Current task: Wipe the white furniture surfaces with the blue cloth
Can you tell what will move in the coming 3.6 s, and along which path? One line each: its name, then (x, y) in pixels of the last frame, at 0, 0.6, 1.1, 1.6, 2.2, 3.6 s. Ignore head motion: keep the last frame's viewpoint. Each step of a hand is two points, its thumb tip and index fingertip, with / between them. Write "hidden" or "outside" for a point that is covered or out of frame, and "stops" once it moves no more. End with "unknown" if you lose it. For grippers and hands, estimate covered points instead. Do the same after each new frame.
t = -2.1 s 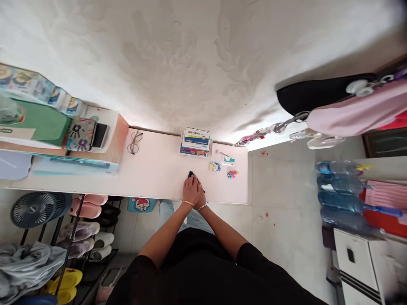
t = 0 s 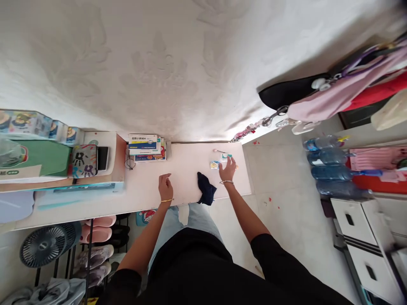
small yellow and blue packet: (214, 164) (215, 164) (180, 150) (175, 149) stops
small teal and white box: (226, 157) (226, 155) (193, 148) (184, 148) stops
thin pink brush: (220, 152) (220, 152) (220, 152) (220, 152) (217, 151) (203, 149)
small multicolored toy: (233, 169) (233, 169) (233, 169) (233, 169) hidden (182, 158)
left hand: (167, 179)/(171, 174) (216, 166)/(214, 161) (183, 156)/(181, 151) (185, 154)/(179, 151) (189, 175)/(190, 173) (203, 190)/(201, 186)
right hand: (220, 163)/(225, 155) (228, 162)/(227, 153) (196, 153)/(194, 145) (188, 155)/(186, 144) (220, 153)/(218, 152) (178, 161)/(186, 154)

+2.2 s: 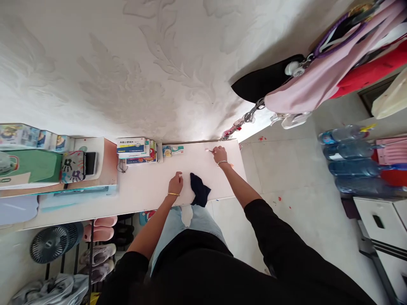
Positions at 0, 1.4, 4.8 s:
dark blue cloth: (200, 190) (198, 185) (245, 186)
thin pink brush: (211, 151) (196, 150) (196, 150)
left hand: (181, 177)/(182, 174) (196, 191)/(195, 187) (257, 204)/(249, 187)
right hand: (213, 153)/(212, 152) (169, 163)/(178, 156) unknown

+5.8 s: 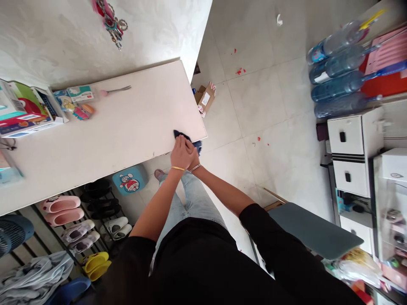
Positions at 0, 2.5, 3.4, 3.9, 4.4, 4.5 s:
dark blue cloth: (186, 141) (197, 140) (207, 136) (212, 136) (226, 143) (223, 136)
left hand: (194, 149)/(184, 136) (196, 129)/(196, 130) (203, 129)/(202, 131) (205, 133)/(201, 135) (219, 143)/(213, 143) (214, 138)/(207, 140)

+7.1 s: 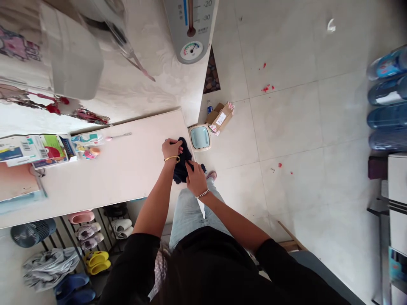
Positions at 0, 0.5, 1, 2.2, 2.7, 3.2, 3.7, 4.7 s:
dark blue cloth: (182, 161) (185, 161) (185, 158) (183, 156) (183, 154) (183, 158) (184, 163) (174, 141)
left hand: (181, 141)/(178, 143) (180, 138)/(176, 141) (181, 136)/(176, 138) (180, 136)/(176, 139) (179, 137)/(176, 139) (179, 138)/(176, 140) (180, 141)/(176, 143) (167, 115)/(164, 115)
right hand: (190, 175)/(185, 161) (188, 174)/(185, 161) (186, 173)/(184, 160) (182, 175)/(181, 162) (180, 174)/(179, 162) (180, 175)/(179, 163) (180, 179)/(178, 167) (169, 151)/(166, 142)

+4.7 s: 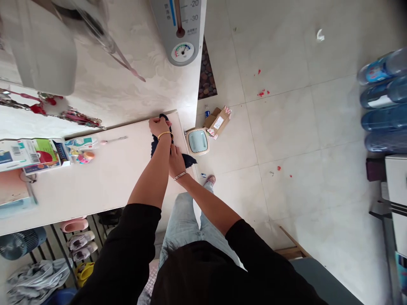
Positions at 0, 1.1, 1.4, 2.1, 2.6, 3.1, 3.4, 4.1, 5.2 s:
dark blue cloth: (170, 144) (175, 138) (177, 140) (187, 168) (178, 135) (189, 173) (187, 175) (182, 168) (182, 162)
left hand: (162, 118)/(159, 118) (177, 111)/(175, 111) (180, 115)/(176, 114) (191, 174)/(192, 164) (181, 130)/(175, 120) (187, 177)/(186, 167) (175, 163)/(176, 160) (174, 143)/(174, 141) (174, 138)/(176, 139)
right hand: (165, 155)/(162, 145) (176, 153)/(175, 142) (177, 157)/(177, 144) (191, 182)/(196, 169) (180, 129)/(181, 121) (193, 180)/(195, 168) (183, 169)/(183, 164) (180, 149)/(178, 149) (179, 145)/(176, 146)

